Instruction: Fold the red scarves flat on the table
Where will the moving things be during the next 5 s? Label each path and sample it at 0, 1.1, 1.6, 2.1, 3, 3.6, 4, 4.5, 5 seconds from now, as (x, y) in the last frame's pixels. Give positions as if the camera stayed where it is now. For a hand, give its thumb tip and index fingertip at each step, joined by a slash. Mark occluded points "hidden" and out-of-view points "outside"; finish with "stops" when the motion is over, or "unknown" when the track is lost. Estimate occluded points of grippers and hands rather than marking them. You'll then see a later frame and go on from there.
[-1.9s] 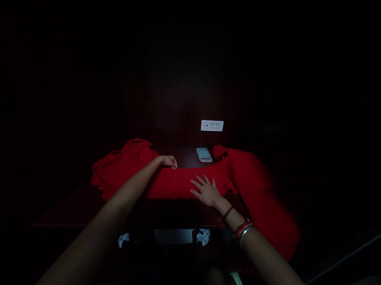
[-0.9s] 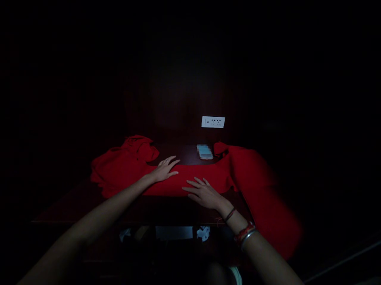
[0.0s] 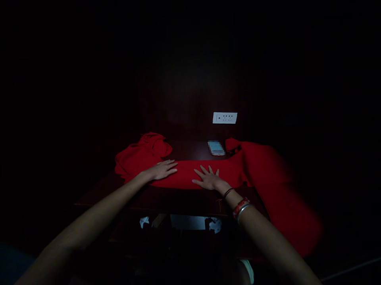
long red fringed scarf: (189, 174) (178, 171) (181, 173) (194, 173) (193, 170) (194, 173) (198, 173) stops
left hand: (175, 171)/(176, 163) (164, 160)/(164, 156) (168, 159)/(171, 152) (182, 187)/(187, 180) (178, 181)/(181, 182) (174, 184)/(180, 187) (192, 182)/(194, 172) (190, 180)/(191, 171) (190, 179)/(192, 170)

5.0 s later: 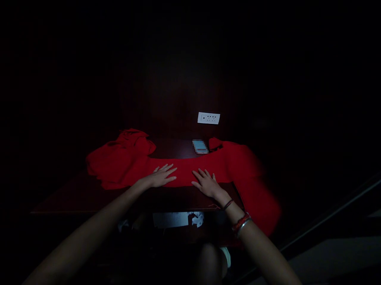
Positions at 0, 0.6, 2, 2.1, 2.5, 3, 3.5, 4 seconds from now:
long red fringed scarf: (185, 171) (180, 169) (178, 171) (178, 170) (178, 169) (179, 163) (209, 141) (236, 165)
left hand: (175, 177)/(176, 168) (169, 161)/(168, 159) (170, 185)/(169, 185) (170, 182)/(170, 183) (171, 160)/(170, 159) (179, 151)/(182, 148) (211, 123)/(214, 119) (244, 144)/(250, 142)
right hand: (191, 183)/(192, 172) (181, 187)/(180, 184) (183, 186)/(185, 186) (183, 186)/(183, 185) (179, 185)/(178, 185) (190, 174)/(186, 170) (238, 145)/(228, 143) (266, 167)/(261, 163)

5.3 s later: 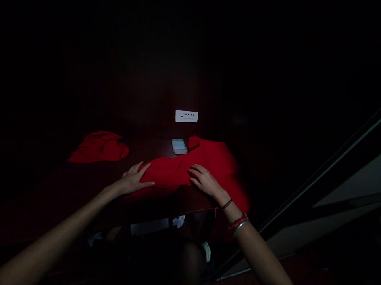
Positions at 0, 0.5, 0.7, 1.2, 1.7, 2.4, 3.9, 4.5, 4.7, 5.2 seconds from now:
long red fringed scarf: (182, 169) (180, 170) (178, 169) (171, 170) (166, 177) (164, 175) (176, 168) (179, 167) stops
left hand: (151, 182)/(150, 164) (129, 165)/(130, 146) (86, 138)/(92, 122) (123, 176)/(121, 162) (84, 171)/(92, 163) (132, 158)/(136, 155) (155, 168)/(166, 164) (167, 175)/(172, 173) (160, 172)/(165, 171) (166, 175)/(172, 173)
right hand: (191, 179)/(188, 171) (188, 183)/(186, 176) (187, 183)/(186, 175) (192, 179)/(188, 176) (197, 179)/(193, 175) (182, 189)/(179, 174) (192, 178)/(191, 178) (196, 172)/(194, 166) (196, 174)/(194, 173) (200, 171)/(199, 172)

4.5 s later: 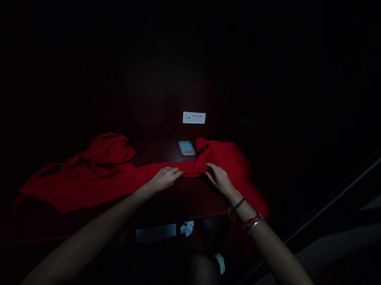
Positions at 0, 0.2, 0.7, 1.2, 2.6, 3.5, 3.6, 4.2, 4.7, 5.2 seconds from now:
long red fringed scarf: (188, 168) (188, 167) (189, 168) (188, 168) (192, 174) (175, 172) (173, 172) (174, 167) stops
left hand: (176, 176)/(181, 174) (168, 173)/(173, 173) (175, 176)/(180, 175) (179, 178)/(178, 179) (194, 172)/(195, 164) (160, 178)/(171, 171) (160, 176)/(170, 166) (161, 169)/(168, 161) (164, 172)/(166, 174) (166, 175)/(166, 171)
right hand: (207, 173)/(204, 166) (206, 176)/(205, 174) (210, 173)/(209, 174) (213, 173)/(213, 174) (220, 183)/(219, 185) (180, 186)/(178, 178) (174, 188)/(173, 178) (183, 172)/(183, 172) (183, 173)/(181, 169) (184, 171)/(184, 173)

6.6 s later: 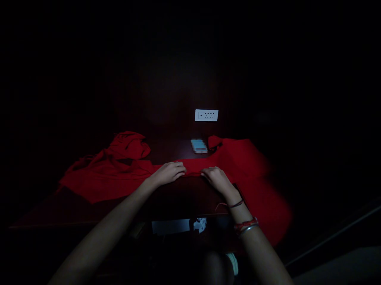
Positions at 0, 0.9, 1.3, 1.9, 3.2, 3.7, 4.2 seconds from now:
long red fringed scarf: (192, 167) (195, 172) (188, 172) (184, 172) (180, 174) stops
left hand: (184, 174)/(184, 174) (188, 185)/(194, 178) (187, 177)/(185, 165) (186, 183)/(181, 168) (76, 172)/(87, 166) (97, 182)/(102, 167) unknown
right hand: (202, 174)/(202, 175) (215, 186)/(208, 181) (194, 175)/(192, 166) (190, 173)/(187, 166) (193, 171)/(192, 164) unknown

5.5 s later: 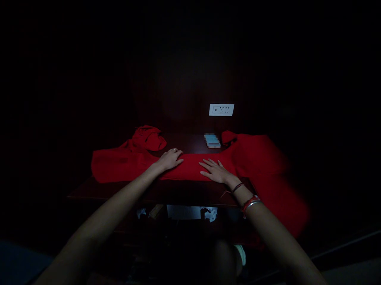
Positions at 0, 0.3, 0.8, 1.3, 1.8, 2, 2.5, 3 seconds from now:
left hand: (182, 161)/(182, 156) (185, 158)/(182, 159) (179, 152)/(180, 153) (157, 157)/(160, 158) (140, 163)/(146, 161) (135, 166)/(141, 160) (138, 159)/(145, 157) (109, 156)/(117, 154)
right hand: (201, 172)/(199, 162) (201, 173)/(199, 164) (199, 181)/(192, 173) (200, 181)/(193, 179) stops

